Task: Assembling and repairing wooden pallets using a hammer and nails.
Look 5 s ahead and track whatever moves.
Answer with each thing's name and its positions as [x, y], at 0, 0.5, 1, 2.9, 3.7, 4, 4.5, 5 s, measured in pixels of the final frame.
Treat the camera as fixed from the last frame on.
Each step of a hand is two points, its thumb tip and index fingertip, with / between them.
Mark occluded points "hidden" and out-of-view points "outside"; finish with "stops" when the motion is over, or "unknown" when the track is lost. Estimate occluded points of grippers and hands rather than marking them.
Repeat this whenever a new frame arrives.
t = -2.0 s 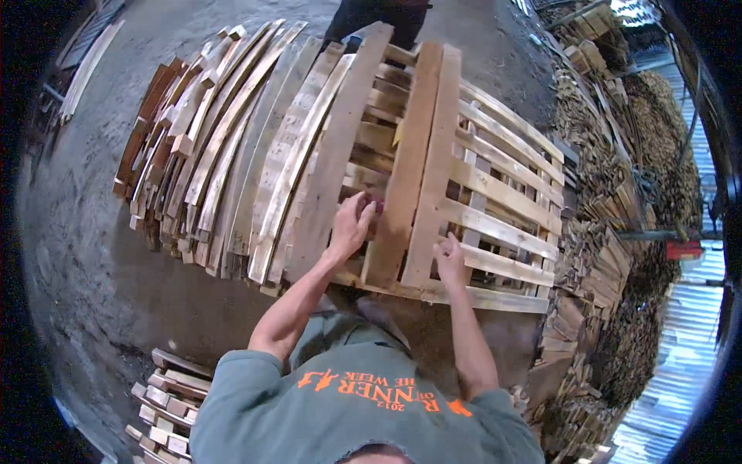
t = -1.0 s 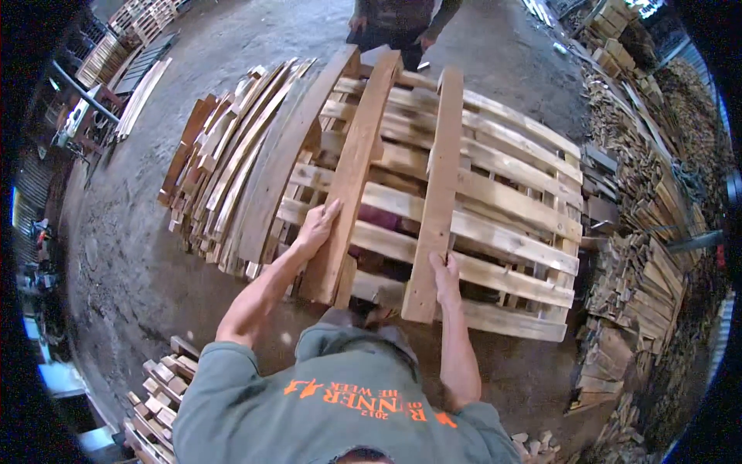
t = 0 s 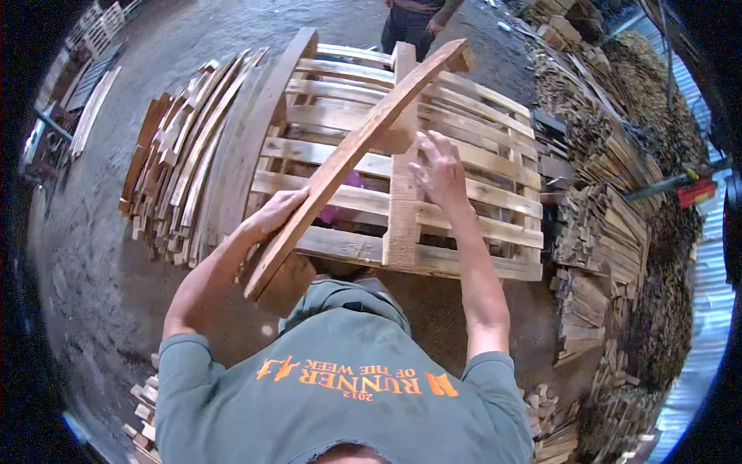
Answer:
reddish-brown pallet runner with blocks: [351, 151] [398, 210] [454, 228] [540, 169] [551, 181] stops
pale pallet runner with blocks: [403, 160] [403, 160] [403, 160] [403, 160] [421, 151] [427, 138] stops
left hand: [307, 191]/[312, 206] [308, 237]/[301, 217] [360, 215]/[358, 195] [331, 290]/[298, 290] [267, 350]/[253, 349] [260, 345]/[248, 343] [248, 276]/[231, 268] [246, 265]/[232, 252]
right hand: [414, 166]/[422, 134] [446, 209]/[436, 186] [472, 235]/[477, 221] [536, 176]/[545, 174] [397, 208]/[402, 198] [298, 283]/[296, 272] [282, 327]/[284, 317] [234, 325]/[242, 318]

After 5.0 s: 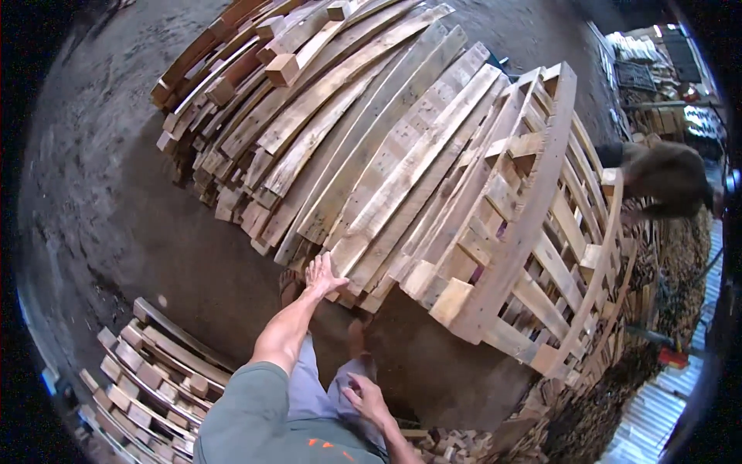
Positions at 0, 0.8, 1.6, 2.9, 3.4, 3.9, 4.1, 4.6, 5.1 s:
pale yellowish wooden plank: [414, 166] [356, 222] [496, 235] [621, 179] stops
greyish-brown wooden plank: [435, 180] [435, 180] [435, 180] [419, 175] [417, 172] [461, 217] [497, 276] [515, 436] [558, 372]
left hand: [345, 284]/[326, 252] [228, 400]/[273, 386] [273, 396]/[274, 342] [354, 282]/[339, 254] [355, 258]/[355, 255] [391, 330]/[418, 344] [426, 394]/[454, 394] [481, 308]/[497, 321] [563, 386]/[560, 378]
right hand: [346, 387]/[352, 373] [381, 208]/[376, 221] [489, 286]/[494, 265] [487, 390]/[487, 380] [426, 388]/[430, 373] [377, 401]/[431, 371] outside/[476, 449] outside outside

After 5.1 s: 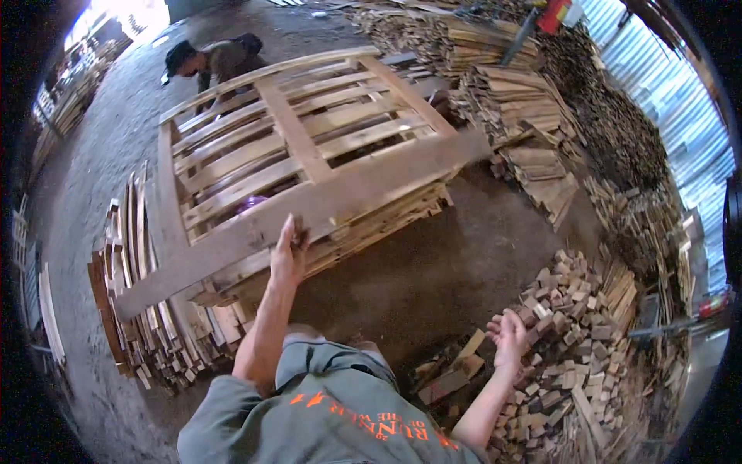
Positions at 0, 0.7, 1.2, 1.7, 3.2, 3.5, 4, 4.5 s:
greyish-brown wooden plank: [304, 215] [378, 183] stops
handful of nails: hidden hidden hidden hidden [444, 155] [452, 144] [455, 130] [470, 133]
left hand: [286, 222]/[295, 218] [369, 186]/[377, 198] [472, 190]/[468, 198] [509, 178]/[508, 185] [461, 145]/[462, 149] [451, 146]/[454, 149] [450, 131]/[455, 130] [461, 125]/[466, 126]
right hand: [509, 316]/[507, 312] [517, 265]/[511, 266] [493, 258]/[493, 261] [539, 233]/[540, 235] [443, 156]/[444, 156] [452, 144]/[453, 146] [459, 128]/[459, 127] [469, 131]/[465, 133]

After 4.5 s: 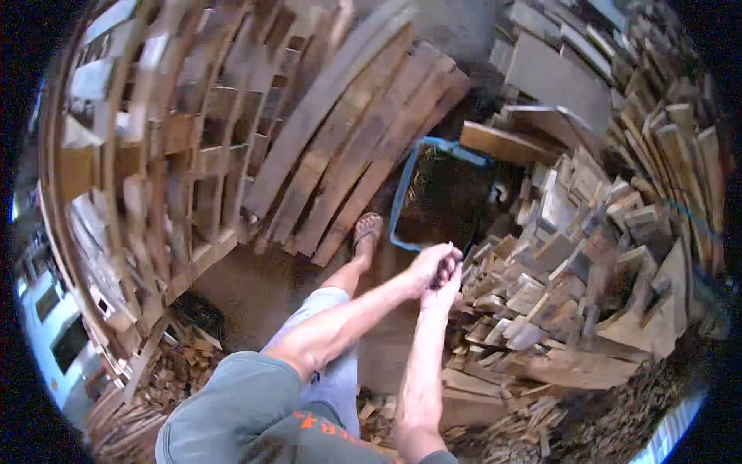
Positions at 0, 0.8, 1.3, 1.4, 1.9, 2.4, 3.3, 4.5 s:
handful of nails: [441, 271] [430, 391] [271, 401] [253, 399] [199, 389] [154, 391] [116, 345] [121, 339]
left hand: [450, 241]/[456, 256] [454, 354]/[455, 375] [303, 444]/[332, 451] [272, 449]/[300, 454] [189, 383]/[187, 390] [149, 386]/[146, 380] [112, 337]/[110, 333] [113, 323]/[120, 335]
right hand: [462, 260]/[448, 252] [424, 416]/[429, 416] [375, 413]/[352, 411] [355, 401]/[337, 398] [191, 375]/[194, 379] [157, 397]/[149, 387] [116, 346]/[114, 342] [128, 297]/[131, 287]

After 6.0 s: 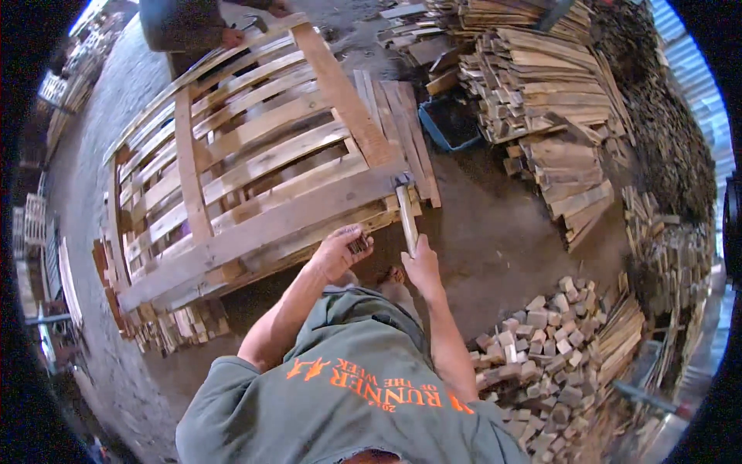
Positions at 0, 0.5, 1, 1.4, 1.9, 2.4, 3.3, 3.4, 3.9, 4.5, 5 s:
greyish-brown wooden plank: [249, 234] [255, 225] [271, 225] [281, 217] [268, 223] [262, 226] [251, 222] [251, 222] [251, 222] [256, 238] [263, 241]
handful of nails: [357, 245] [360, 163] [337, 169] [363, 164] [346, 167] [368, 173] [376, 183] [375, 183] [361, 173] hidden hidden
wooden-handled claw hammer: [407, 215] [458, 228] [429, 225] [436, 226] [430, 207] [408, 213] [408, 202] [420, 195] [408, 218] [408, 224] [414, 224]
left hand: [360, 228]/[365, 227] [380, 165]/[378, 166] [354, 166]/[348, 165] [379, 165]/[371, 163] [365, 165]/[356, 165] [386, 173]/[379, 170] [389, 185]/[382, 180] [390, 185]/[382, 180] [370, 176]/[370, 173] [279, 215]/[264, 231] [378, 213]/[366, 173]
right hand: [404, 253]/[418, 243] [442, 264]/[449, 258] [423, 262]/[430, 257] [426, 261]/[431, 253] [437, 244]/[440, 227] [412, 254]/[420, 236] [394, 248]/[406, 242] [397, 245]/[412, 237] [399, 261]/[411, 255] [404, 264]/[414, 259] [410, 269]/[415, 266]

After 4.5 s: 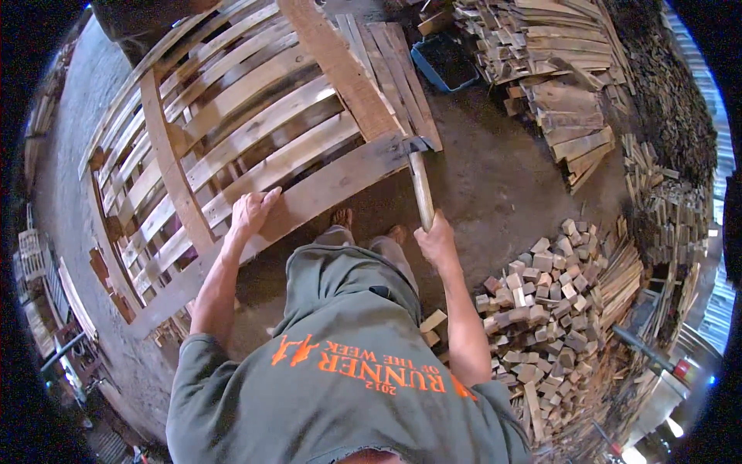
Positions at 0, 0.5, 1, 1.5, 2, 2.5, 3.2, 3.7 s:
greyish-brown wooden plank: [257, 226] [270, 238] [276, 232] [268, 228] [259, 235] stops
wooden-handled claw hammer: [421, 184] [427, 183] [430, 194] [428, 178] [428, 180] [606, 194] [431, 169] [425, 172]
left hand: [278, 191]/[264, 210] [389, 176]/[370, 133] [389, 176]/[374, 138] [388, 174]/[375, 135] [400, 170]/[379, 131] [351, 134]/[348, 131] [356, 135]/[352, 130] [360, 130]/[354, 122]
right hand: [421, 228]/[430, 221] [427, 232]/[431, 227] [434, 234]/[436, 229] [438, 219]/[443, 209] [440, 222]/[444, 213] [508, 210]/[520, 196] [437, 215]/[440, 207] [444, 210]/[447, 204]

